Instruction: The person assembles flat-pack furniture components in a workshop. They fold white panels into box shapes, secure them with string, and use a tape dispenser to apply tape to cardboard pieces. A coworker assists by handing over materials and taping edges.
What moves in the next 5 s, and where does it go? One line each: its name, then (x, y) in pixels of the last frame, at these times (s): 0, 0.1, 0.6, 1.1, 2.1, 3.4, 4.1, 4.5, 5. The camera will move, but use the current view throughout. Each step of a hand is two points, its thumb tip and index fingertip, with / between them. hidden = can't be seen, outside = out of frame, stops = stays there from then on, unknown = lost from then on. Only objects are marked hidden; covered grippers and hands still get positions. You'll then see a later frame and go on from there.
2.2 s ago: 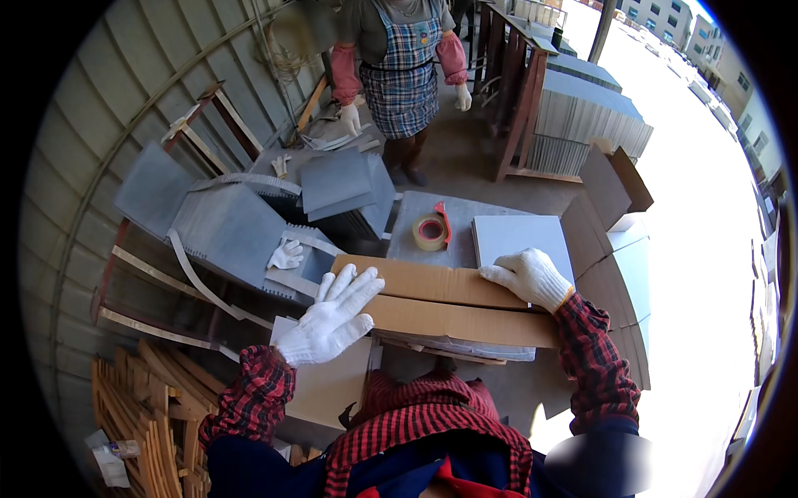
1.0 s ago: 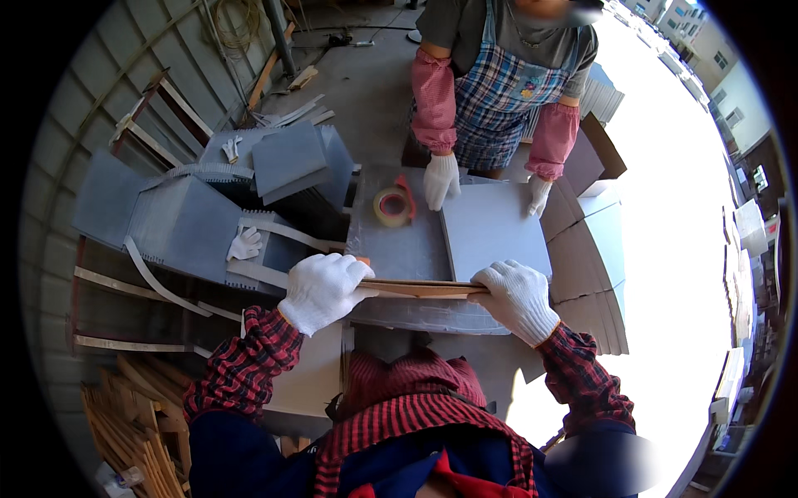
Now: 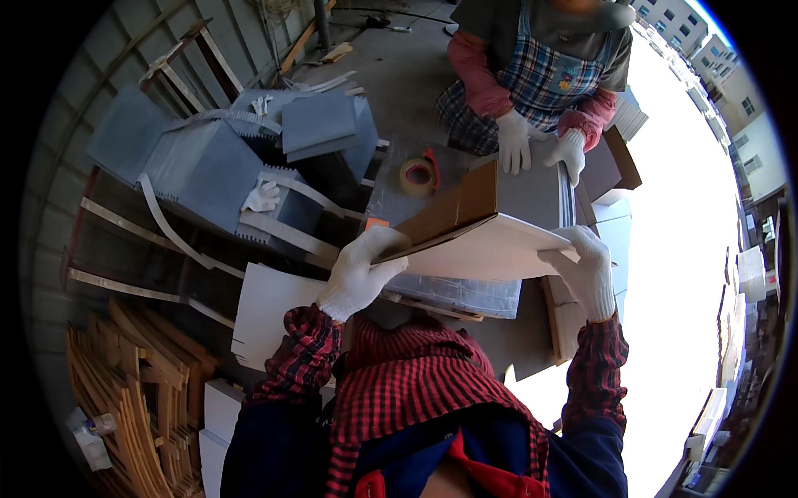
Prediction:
white cardboard box: (480, 237) (471, 242) (450, 288) (510, 323) (611, 311) (588, 293) (579, 299) (586, 280) (579, 205)
left hand: (402, 261)/(402, 236) (396, 271)/(403, 248) (388, 297)/(400, 283) (462, 284)/(473, 281) (562, 318)/(570, 325) (548, 129)/(550, 137) (548, 151)/(555, 158) (549, 141)/(550, 148) (518, 109)/(525, 111)
right hand: (546, 256)/(550, 241) (542, 259)/(545, 243) (470, 308)/(470, 269) (545, 351)/(585, 326) (579, 389)/(570, 372) (484, 310)/(501, 317) (473, 319)/(485, 325) (489, 306)/(501, 310) (500, 221)/(506, 228)

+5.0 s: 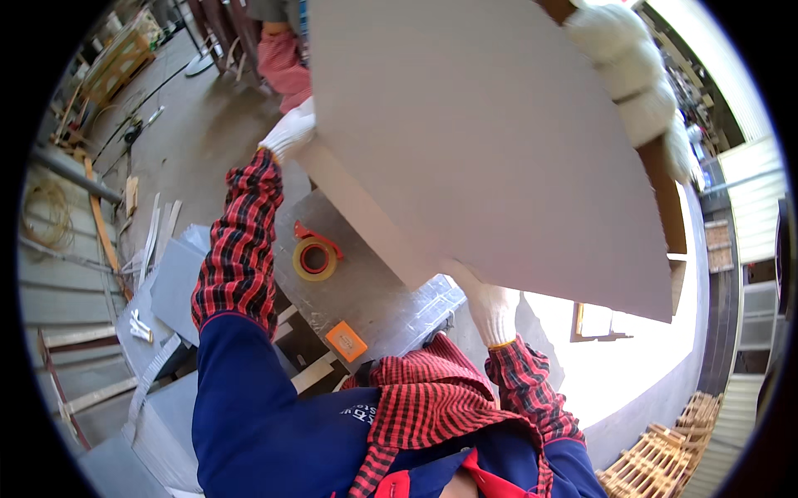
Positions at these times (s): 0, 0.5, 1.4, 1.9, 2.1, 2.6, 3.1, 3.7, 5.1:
white cardboard box: (486, 156) (358, 149) (385, 198) (393, 206) (396, 206) (402, 213) (403, 224) (379, 214) (344, 236)
red tape dispenser with tape roll: (317, 254) (317, 254) (317, 254) (317, 254) (317, 254) (317, 254) (317, 254) (317, 254) (363, 320)
left hand: (326, 106)/(333, 98) (241, 67)/(240, 45) (329, 200)/(335, 175) (322, 169)/(315, 126) (338, 160)/(320, 113) (378, 150)/(346, 117) (365, 157)/(334, 131) (354, 226)/(354, 220) (279, 323)/(328, 336)
right hand: (445, 263)/(451, 254) (439, 263)/(461, 233) (430, 289)/(440, 278) (470, 229)/(472, 217) (451, 226)/(462, 212) (452, 243)/(454, 225) (449, 249)/(450, 214) (439, 256)/(436, 228) (383, 317)/(362, 281)

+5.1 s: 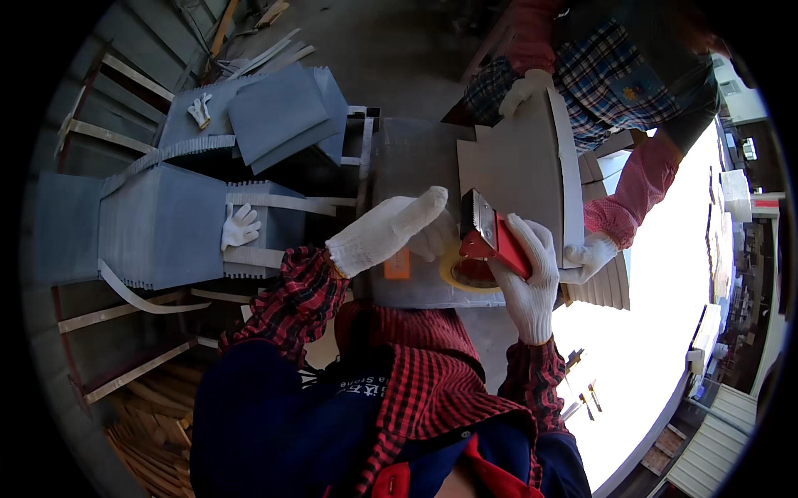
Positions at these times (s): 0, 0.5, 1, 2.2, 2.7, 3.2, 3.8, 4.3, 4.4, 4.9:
white cardboard box: (524, 174) (524, 174) (524, 174) (524, 174) (524, 174) (533, 221) (540, 214) (527, 210) (525, 206) (526, 212)
red tape dispenser with tape roll: (484, 249) (528, 268) (594, 321) (576, 237) (591, 292) (571, 353) (544, 310) (513, 326) (533, 313) (533, 284)
left hand: (438, 191)/(441, 238) (504, 235)/(522, 231) (533, 109)/(509, 132) (466, 95)/(475, 65) (468, 125)/(496, 104) (511, 209)/(566, 188) (565, 270)/(583, 258) (539, 270)/(554, 263) (537, 269)/(550, 262) (550, 275)/(556, 276)
right hand: (495, 260)/(510, 221) (527, 295)/(555, 256) (583, 363)/(618, 322) (566, 260)/(587, 229) (576, 305)/(599, 278) (556, 371)/(580, 347) (539, 332)/(539, 318) (522, 325)/(517, 301) (544, 313)/(536, 291) (538, 273)/(536, 262)

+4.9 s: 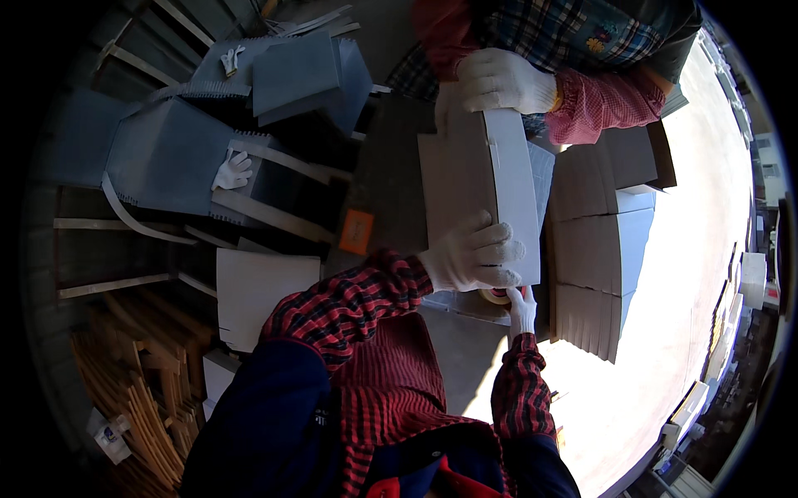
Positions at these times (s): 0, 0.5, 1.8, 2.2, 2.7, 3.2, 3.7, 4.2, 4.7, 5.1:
white cardboard box: (484, 193) (490, 186) (495, 190) (400, 155) (455, 165) (459, 161) (485, 180) (478, 176) (491, 176) (474, 176)
red tape dispenser with tape roll: (501, 296) (486, 311) stops
stack of gray tiles: hidden hidden hidden (391, 142) (460, 162) (473, 154) hidden hidden hidden hidden
left hand: (503, 278)/(507, 278) (508, 281)/(523, 277) (420, 226)/(432, 226) (408, 238)/(368, 227) (464, 271)/(424, 233) (453, 233)/(424, 213) (477, 259)/(495, 221) (482, 171)/(459, 124) (463, 156)/(465, 147) (467, 206)/(518, 220)
right hand: (511, 287)/(514, 276) (516, 300)/(529, 287) (559, 240)/(572, 215) (458, 224)/(446, 227) (470, 260)/(466, 253) (477, 260)/(468, 248) (492, 261)/(497, 220) (478, 257)/(500, 210) (451, 258)/(487, 218) (442, 250)/(454, 225)

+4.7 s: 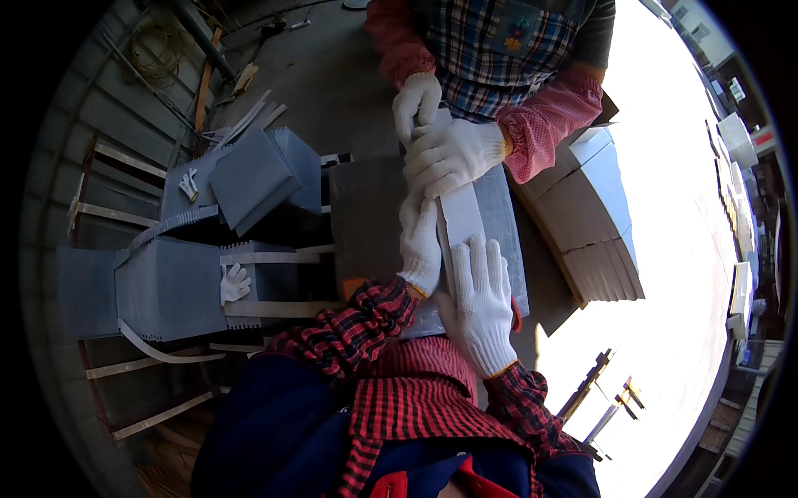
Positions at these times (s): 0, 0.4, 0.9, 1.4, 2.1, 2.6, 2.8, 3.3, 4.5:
white cardboard box: (455, 205) (440, 215) (448, 235) (448, 210) stops
red tape dispenser with tape roll: (515, 316) (515, 316) (515, 316) (506, 333) (486, 316) (413, 276) (408, 271) (400, 316) (437, 263)
left hand: (424, 201)/(424, 190) (445, 243)/(490, 238) (443, 258)/(478, 249) (454, 258)/(493, 249) (472, 267)/(491, 238) (488, 205)/(495, 242) (480, 203)/(496, 235) (426, 98)/(417, 111) (391, 106)/(397, 91)
right hand: (451, 293)/(465, 248) (439, 290)/(439, 266) (512, 323)/(538, 310) (511, 336)/(518, 325) (539, 328)/(574, 274) (516, 313)/(537, 269) (513, 316)/(535, 266) (485, 360)/(522, 311) (395, 228)/(416, 212)

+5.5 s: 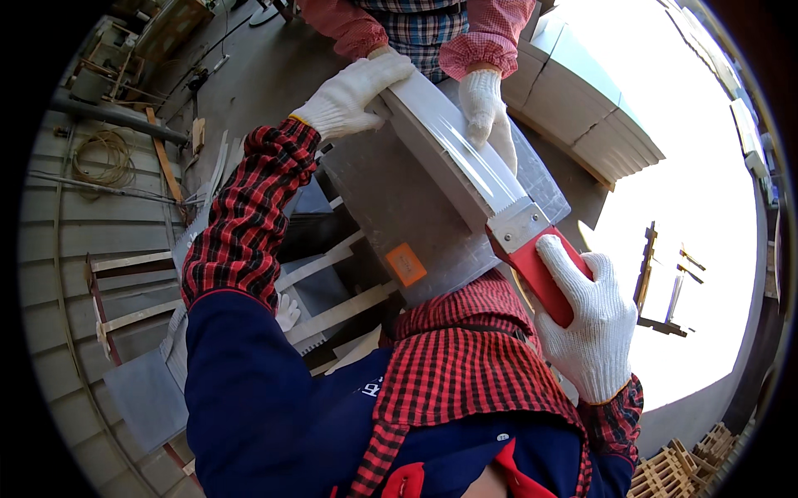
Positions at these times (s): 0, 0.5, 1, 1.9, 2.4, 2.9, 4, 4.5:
white cardboard box: (443, 143) (452, 151) (448, 149) (447, 149) (439, 141) (446, 142) (439, 174) (465, 148)
red tape dispenser with tape roll: (534, 255) (548, 297) (538, 298) (529, 293) (521, 273) (564, 318) (533, 182) hidden
left hand: (377, 111)/(410, 69) (412, 140)/(464, 111) (430, 147)/(477, 124) (471, 203)/(522, 177) (518, 225)/(533, 203) (527, 211)/(538, 207) (500, 240)/(470, 238) (476, 239)/(484, 234)
right hand: (540, 297)/(550, 241) (554, 334)/(565, 288) (546, 334)/(554, 292) (535, 324)/(542, 283) (534, 301)/(534, 258) (573, 329)/(576, 316) (505, 153)/(497, 122) (481, 185)/(476, 101)

